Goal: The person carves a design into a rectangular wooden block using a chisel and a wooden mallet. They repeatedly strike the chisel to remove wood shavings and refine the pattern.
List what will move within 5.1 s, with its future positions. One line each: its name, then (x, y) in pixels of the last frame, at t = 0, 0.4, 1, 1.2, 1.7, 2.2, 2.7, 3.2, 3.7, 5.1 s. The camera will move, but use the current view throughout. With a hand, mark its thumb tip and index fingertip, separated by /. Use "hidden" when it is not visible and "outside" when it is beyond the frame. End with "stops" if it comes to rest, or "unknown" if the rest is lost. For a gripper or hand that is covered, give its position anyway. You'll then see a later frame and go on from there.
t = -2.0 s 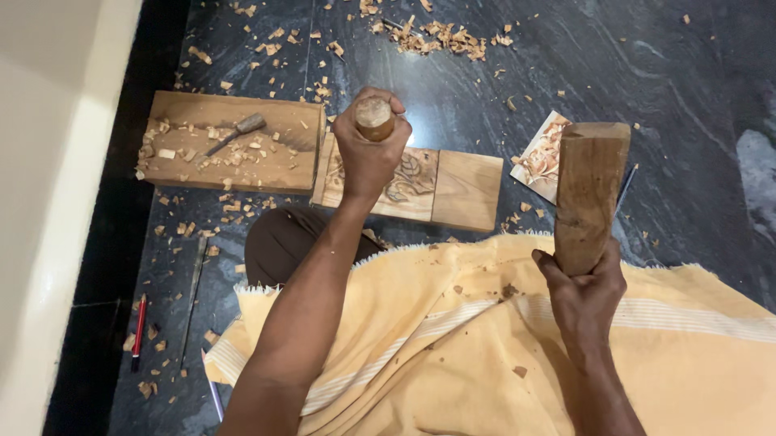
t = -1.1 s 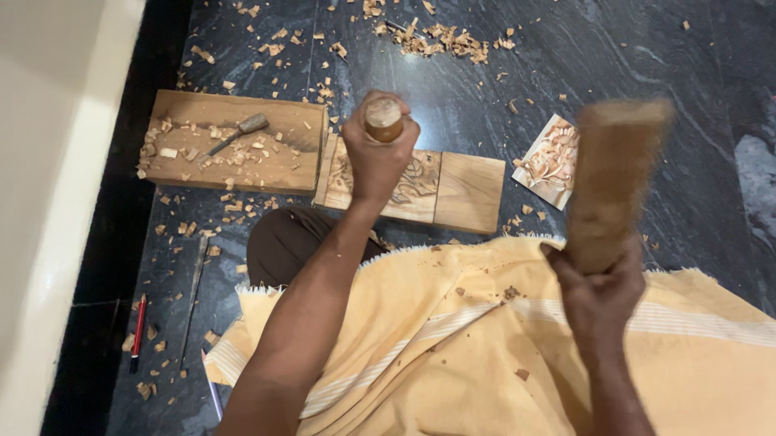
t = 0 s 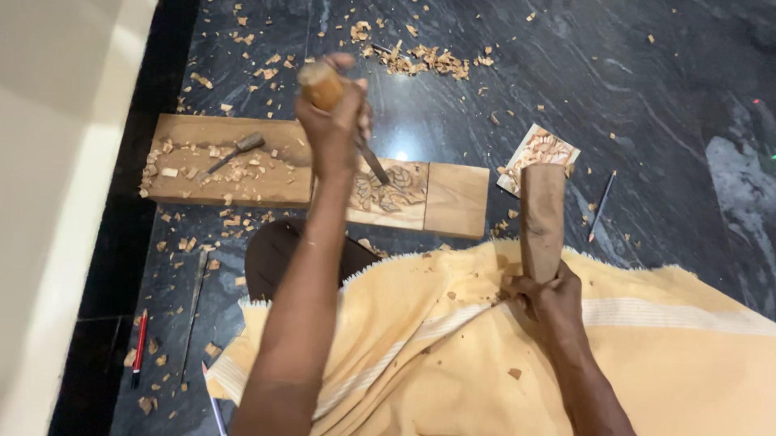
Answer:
wooden block mallet: (542, 224) (524, 219) (544, 212) (703, 158) (592, 166) (698, 151) (580, 195) (569, 220) (683, 146) (667, 111)
large chisel with orange wooden handle: (346, 121) (374, 147) (385, 140) (418, 149) (363, 154) (397, 144) (345, 122) (412, 127) (422, 130) (397, 136)
left hand: (363, 88)/(352, 71) (404, 117)/(395, 117) (417, 118)/(412, 118) (442, 140)/(440, 129) (385, 134)/(386, 123) (423, 138)/(426, 128) (355, 72)/(351, 73) (444, 76)/(440, 82) (447, 114)/(445, 106) (423, 109)/(419, 99)
right hand: (511, 274)/(526, 265) (499, 272)/(515, 259) (512, 262)/(533, 248) (581, 204)/(600, 216) (537, 227)/(573, 204) (581, 193)/(623, 195) (535, 251)/(568, 233) (527, 271)/(549, 259) (620, 193)/(630, 187) (592, 172)/(638, 148)

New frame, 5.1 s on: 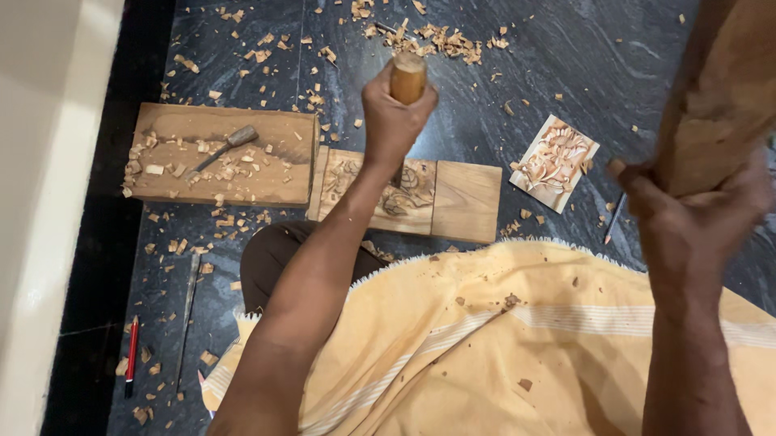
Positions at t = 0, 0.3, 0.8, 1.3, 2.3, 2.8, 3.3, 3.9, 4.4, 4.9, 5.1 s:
wooden block mallet: (721, 97) (613, 72) (503, 46) (594, 193) (480, 90) (413, 29) (544, 205) (528, 196) (518, 168) stops
large chisel with orange wooden handle: (403, 116) (420, 115) (390, 123) (363, 120) (374, 122) (359, 129) (331, 134) (316, 134) (103, 253) (222, 324) hidden
left hand: (432, 86)/(427, 75) (448, 96)/(446, 82) (415, 84)/(409, 70) (377, 70)/(370, 68) (399, 74)/(393, 71) (390, 79)/(385, 73) (342, 65)/(331, 69) (305, 64)/(304, 72) (189, 141)/(160, 150) (248, 295)/(222, 275) (232, 217)/(216, 204)
right hand: (624, 165)/(681, 140) (615, 21)/(644, 6) (547, 116)/(559, 54) (543, 249)/(572, 239) (544, 33)/(558, 1) (490, 67)/(491, 31) (509, 261)/(525, 255) (496, 243)/(507, 239) (482, 211)/(497, 208) stops

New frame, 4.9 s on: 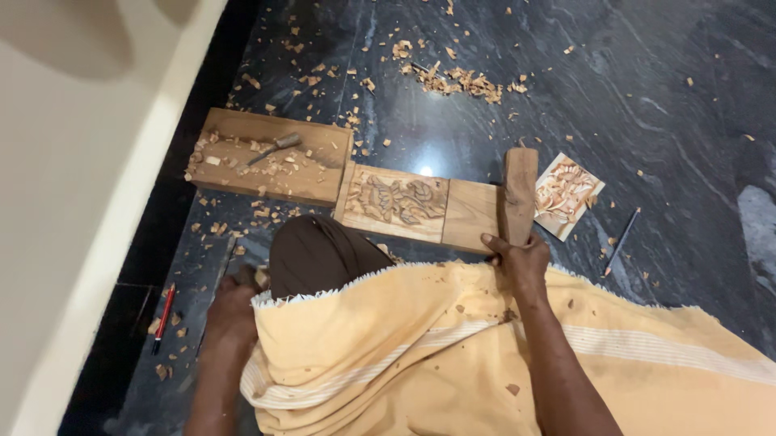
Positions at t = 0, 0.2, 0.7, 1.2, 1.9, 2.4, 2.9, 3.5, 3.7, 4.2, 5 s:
wooden block mallet: (519, 199) (517, 198) (516, 193) (516, 194) (518, 192) (520, 187) (422, 82) (507, 91) (530, 76) (492, 93) (434, 103)
large chisel with orange wooden handle: (246, 288) hidden hidden hidden (230, 318) stops
small chisel with dark brown handle: (275, 148) (275, 148) (272, 135) (307, 120) (381, 177) (390, 175) (390, 174) (385, 175) (389, 177) (379, 180) (397, 181)
left hand: (264, 286)/(244, 265) (263, 212)/(251, 200) (292, 136)/(287, 135) (303, 104)/(297, 89) (390, 166)/(387, 160) (395, 175)/(399, 174) (396, 175)/(399, 175) (390, 171)/(392, 172) (393, 178)/(392, 172) (387, 176)/(387, 176) (401, 183)/(402, 175)
right hand: (484, 234)/(498, 234) (485, 235)/(499, 235) (484, 232)/(497, 232) (485, 233)/(499, 233) (486, 230)/(499, 230) (490, 221)/(504, 226) (460, 126)/(467, 107) (496, 154)/(525, 125) (480, 125)/(520, 82) (491, 164)/(521, 137) (475, 164)/(482, 142)

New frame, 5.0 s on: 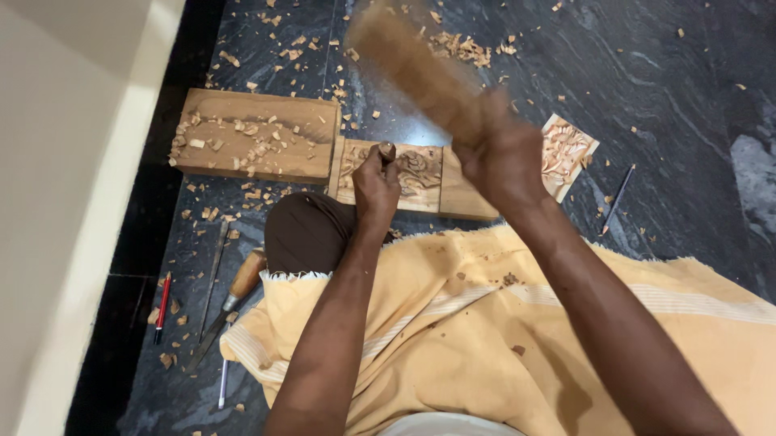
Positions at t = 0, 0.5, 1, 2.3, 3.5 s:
wooden block mallet: (420, 75) (492, 88) (459, 69) (552, 170) (500, 43)
small chisel with dark brown handle: (387, 160) (369, 162) (380, 161) (375, 143) (384, 147)
left hand: (392, 163)/(392, 155) (377, 159)/(375, 158) (389, 164)/(390, 160) (378, 142)/(380, 135) (392, 156)/(394, 154)
right hand: (463, 136)/(469, 112) (489, 163)/(523, 136) (471, 136)/(480, 109) (516, 228)/(538, 217) (449, 121)/(483, 90)

